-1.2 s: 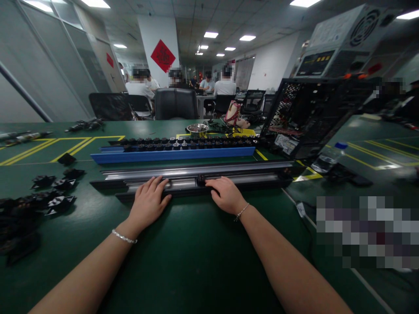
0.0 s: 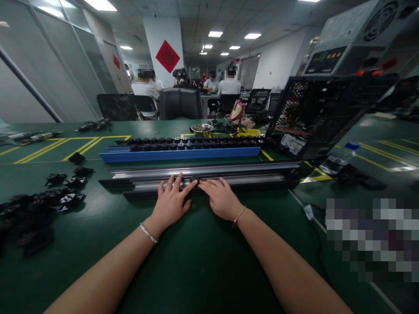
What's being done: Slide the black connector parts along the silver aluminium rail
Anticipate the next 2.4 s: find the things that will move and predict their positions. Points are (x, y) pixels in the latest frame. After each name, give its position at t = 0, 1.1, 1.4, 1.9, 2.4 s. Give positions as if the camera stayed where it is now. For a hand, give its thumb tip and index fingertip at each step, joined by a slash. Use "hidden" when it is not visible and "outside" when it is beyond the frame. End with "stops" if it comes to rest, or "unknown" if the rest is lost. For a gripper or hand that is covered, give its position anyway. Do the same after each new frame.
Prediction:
black connector part: (195, 182) (188, 180) (183, 180) (176, 182) (176, 180)
left hand: (188, 200)/(195, 181) (195, 196)/(196, 180) (191, 196)/(191, 180) (187, 194)/(183, 179) (192, 191)/(185, 177)
right hand: (211, 198)/(197, 186) (213, 195)/(210, 187) stops

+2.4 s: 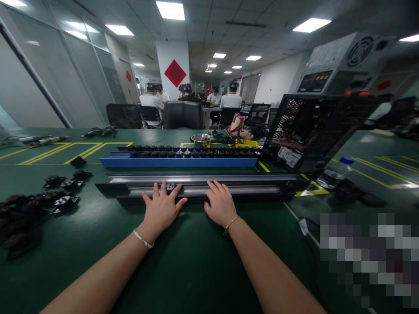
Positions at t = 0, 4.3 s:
left hand: (185, 198)/(180, 184) (173, 198)/(174, 187)
right hand: (206, 202)/(204, 196) (274, 186)/(287, 183)

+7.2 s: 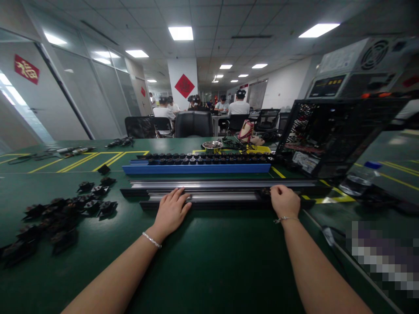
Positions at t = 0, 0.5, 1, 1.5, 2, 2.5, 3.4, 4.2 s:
black connector part: (265, 193) (262, 193) (259, 193) (252, 193) (248, 192) (245, 193) (237, 193) (225, 194)
right hand: (276, 188)/(271, 190) (272, 188)/(267, 190) (268, 189)/(264, 191) (262, 189)/(258, 191) (257, 189)/(254, 193) (254, 191)/(250, 192) (247, 193)/(242, 192) (236, 197)/(229, 197)

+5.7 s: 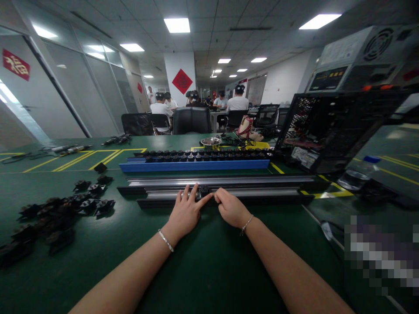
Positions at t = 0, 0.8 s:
right hand: (223, 206)/(219, 205) (218, 205)/(215, 186)

